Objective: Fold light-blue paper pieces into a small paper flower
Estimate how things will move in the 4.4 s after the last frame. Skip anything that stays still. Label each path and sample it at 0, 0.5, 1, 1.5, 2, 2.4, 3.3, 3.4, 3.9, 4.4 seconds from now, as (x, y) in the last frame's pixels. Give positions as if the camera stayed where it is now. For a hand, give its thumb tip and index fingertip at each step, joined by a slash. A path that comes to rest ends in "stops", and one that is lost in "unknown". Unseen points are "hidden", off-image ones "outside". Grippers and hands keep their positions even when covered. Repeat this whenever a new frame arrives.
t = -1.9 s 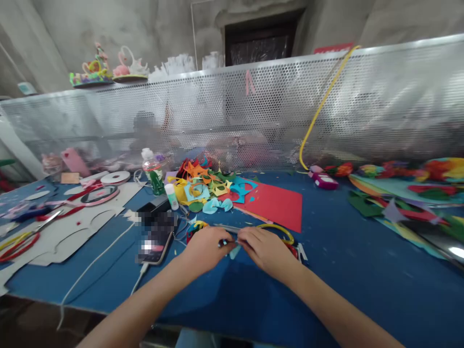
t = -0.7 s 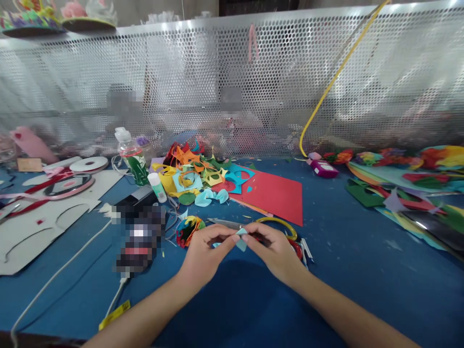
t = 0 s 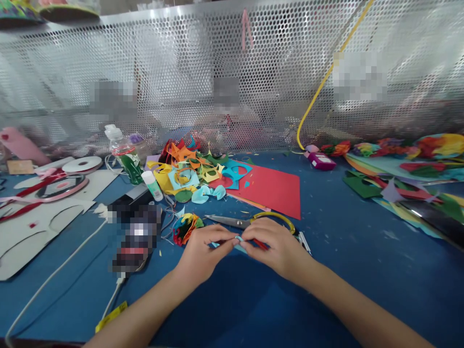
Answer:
left hand: (238, 239)/(244, 238) (239, 241)/(246, 238) (239, 243)/(242, 244) (236, 239)/(235, 242) (237, 239)/(234, 235) (237, 245)/(233, 249) (237, 245)/(226, 239) (238, 247)/(226, 240) (235, 243)/(231, 228) (233, 244)/(230, 239)

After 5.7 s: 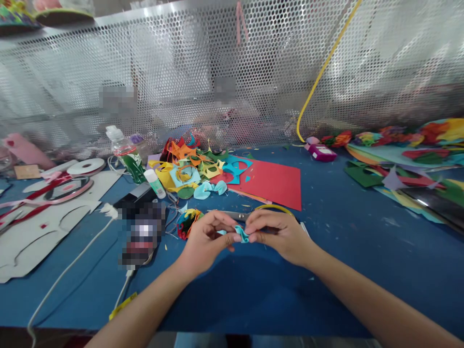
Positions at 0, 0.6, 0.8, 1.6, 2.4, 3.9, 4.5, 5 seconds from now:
light-blue paper petal: (241, 234) (242, 229) (243, 230) (244, 233) (241, 230) (241, 231) (236, 230) (233, 226)
left hand: (242, 236)/(233, 225) (238, 233)/(231, 226) (241, 236)/(233, 226) (238, 238)/(238, 231) (236, 236)/(234, 229) (241, 242)/(238, 235) (228, 228)/(232, 221) (227, 223)/(228, 213)
right hand: (248, 238)/(246, 237) (248, 231)/(240, 215) (248, 231)/(248, 220) (247, 231)/(245, 204) (244, 236)/(246, 217) (250, 233)/(254, 208) (260, 225)/(258, 208) (242, 231)/(236, 221)

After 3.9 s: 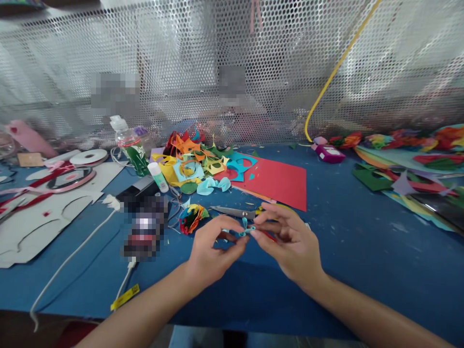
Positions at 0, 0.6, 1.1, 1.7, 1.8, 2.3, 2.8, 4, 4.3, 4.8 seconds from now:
light-blue paper petal: (246, 228) (241, 227) (237, 223) (238, 233) (240, 227) (246, 226) (244, 232) (246, 231) (247, 233) (248, 234)
left hand: (246, 240)/(244, 232) (233, 224)/(237, 218) (231, 220)/(232, 210) (235, 228)/(235, 199) (235, 225)/(240, 208) (244, 228)/(243, 227) (242, 232)/(241, 228) (239, 232)/(246, 233) (243, 235)/(247, 228) (238, 235)/(249, 236)
right hand: (255, 231)/(261, 206) (266, 224)/(265, 206) (246, 229)/(241, 218) (242, 229)/(237, 226) (245, 223)/(240, 221) (246, 227)/(243, 220) (248, 231)/(246, 233) (248, 226)/(248, 231) (248, 229)/(248, 234) (247, 231)/(247, 233)

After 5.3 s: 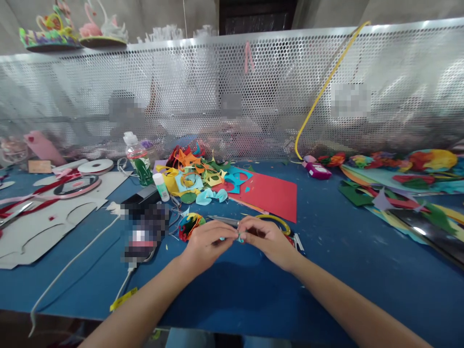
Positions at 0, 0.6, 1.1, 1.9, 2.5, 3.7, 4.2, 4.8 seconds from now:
light-blue paper petal: (240, 238) (240, 230) (241, 230) (240, 231) (241, 232) (238, 238) (242, 233) (238, 228)
left hand: (234, 237)/(242, 237) (233, 237)/(238, 235) (235, 235)/(242, 230) (239, 237)/(241, 236) (237, 235)/(242, 230) (245, 251)/(239, 240) (233, 234)/(237, 229) (235, 235)/(236, 225)
right hand: (240, 235)/(241, 238) (243, 227)/(243, 231) (246, 233)/(246, 234) (246, 234)/(243, 236) (244, 232)/(243, 235) (241, 238)/(241, 245) (245, 231)/(239, 224) (241, 228)/(240, 228)

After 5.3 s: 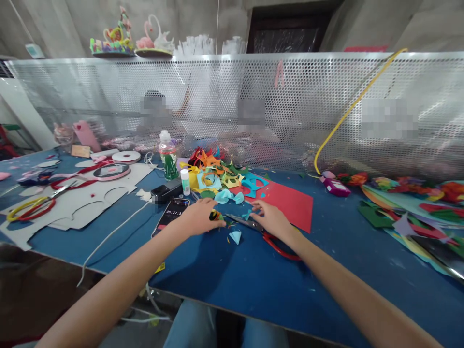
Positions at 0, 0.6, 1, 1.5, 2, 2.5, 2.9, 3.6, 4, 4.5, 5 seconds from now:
light-blue paper petal: (236, 237) (242, 224) (251, 216) (255, 217) stops
light-blue round paper piece: (239, 198) (239, 198) (239, 198) (245, 192) (258, 212) (258, 228) (248, 248) (246, 254) stops
left hand: (225, 223)/(219, 206) (225, 218)/(225, 206) (232, 197)/(231, 191) (247, 195)/(245, 190) (255, 213)/(255, 210) (249, 232)/(259, 230) (250, 240)/(251, 240) (244, 245)/(245, 250) (243, 248)/(243, 253) (243, 248)/(239, 255) (242, 247)/(243, 248)
right hand: (252, 215)/(250, 207) (246, 225)/(242, 215) (256, 218)/(251, 206) (259, 210)/(259, 201) (261, 212)/(258, 209) (254, 228)/(249, 228) (252, 243)/(249, 242) (252, 244)/(249, 248) (252, 246)/(248, 250) (259, 248)/(252, 250) (255, 243)/(250, 244)

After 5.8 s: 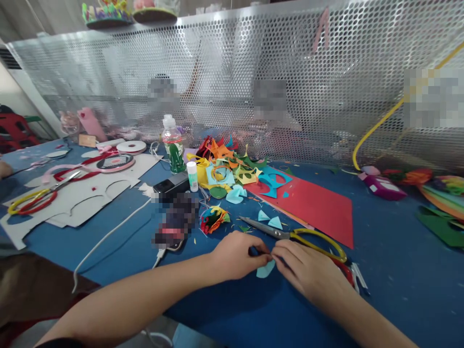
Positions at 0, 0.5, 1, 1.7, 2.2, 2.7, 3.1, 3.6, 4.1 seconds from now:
light-blue round paper piece: (266, 268) (262, 263) (268, 264) (276, 254) (278, 259) (278, 258) (279, 265) stops
left hand: (271, 258)/(269, 258) (271, 254)/(272, 255) (273, 253)/(278, 257) (275, 253)/(283, 248) (278, 251)/(284, 252) (280, 255)/(280, 254) (283, 263)/(276, 263) (274, 253)/(278, 254) (279, 260)/(278, 243)
right hand: (279, 253)/(273, 256) (276, 251)/(271, 255) (277, 250)/(276, 256) (281, 250)/(280, 252) (281, 254)/(280, 255) (284, 252)/(282, 256) (284, 259)/(279, 265) (283, 248)/(284, 256) (280, 251)/(278, 258)

